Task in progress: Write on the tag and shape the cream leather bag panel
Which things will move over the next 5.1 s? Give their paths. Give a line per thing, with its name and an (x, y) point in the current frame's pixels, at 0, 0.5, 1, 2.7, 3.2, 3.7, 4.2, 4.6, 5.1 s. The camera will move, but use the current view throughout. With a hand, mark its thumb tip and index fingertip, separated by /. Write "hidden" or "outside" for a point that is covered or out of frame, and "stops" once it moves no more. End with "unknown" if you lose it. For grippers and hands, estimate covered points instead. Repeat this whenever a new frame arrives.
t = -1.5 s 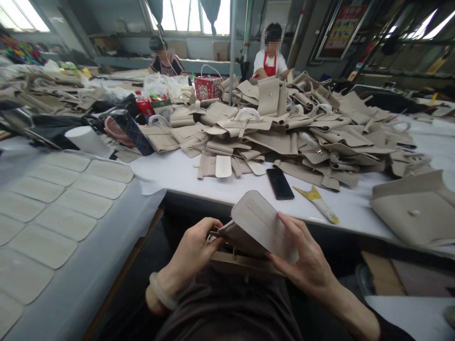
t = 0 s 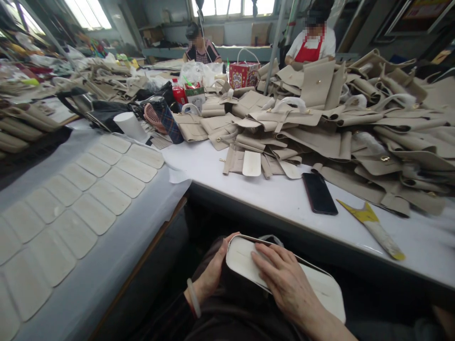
cream oblong leather panel: (284, 279) (287, 277) (287, 275) (290, 274) (292, 274) (331, 304) (353, 310) (299, 284) (280, 275)
beige leather bag body with handle: (267, 248) (273, 246) (271, 245) (285, 256) (289, 256) hidden hidden hidden hidden
left hand: (224, 239)/(239, 234) (230, 240)/(243, 236) (232, 240)/(243, 233) (361, 330)/(359, 325) (358, 315)/(355, 311) (358, 290)/(360, 303) (359, 295)/(359, 313) (357, 294)/(357, 306) (343, 284)/(348, 296)
right hand: (266, 269)/(251, 256) (260, 271)/(251, 254) (261, 269)/(251, 253) (332, 273)/(321, 277) (356, 288)/(339, 289) (371, 317)/(355, 316) (364, 312)/(354, 322) (381, 305)/(351, 310) (363, 290)/(338, 293)

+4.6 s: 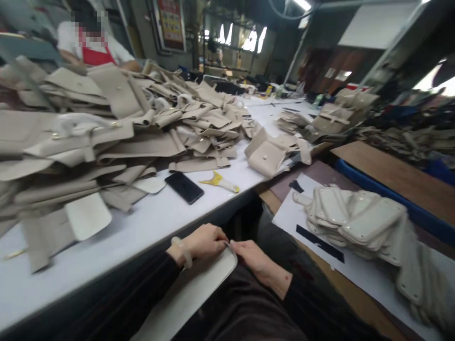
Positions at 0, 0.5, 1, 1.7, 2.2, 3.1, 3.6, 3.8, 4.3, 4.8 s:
cream oblong leather panel: (191, 294) (174, 311) (173, 307) (179, 291) (184, 287) (180, 305) (172, 323) (160, 335) (175, 314) (174, 308)
beige leather bag body with handle: hidden hidden (182, 270) (174, 268) (173, 267) (164, 289) (138, 322) (122, 340) (149, 304) (161, 289)
left hand: (221, 246)/(227, 250) (215, 248)/(223, 249) (194, 259)/(208, 241) (196, 263)/(203, 247) (196, 274)/(205, 250) (133, 291)/(141, 298) unknown
right hand: (227, 242)/(226, 258) (215, 247)/(214, 261) (212, 249)/(208, 252) unknown

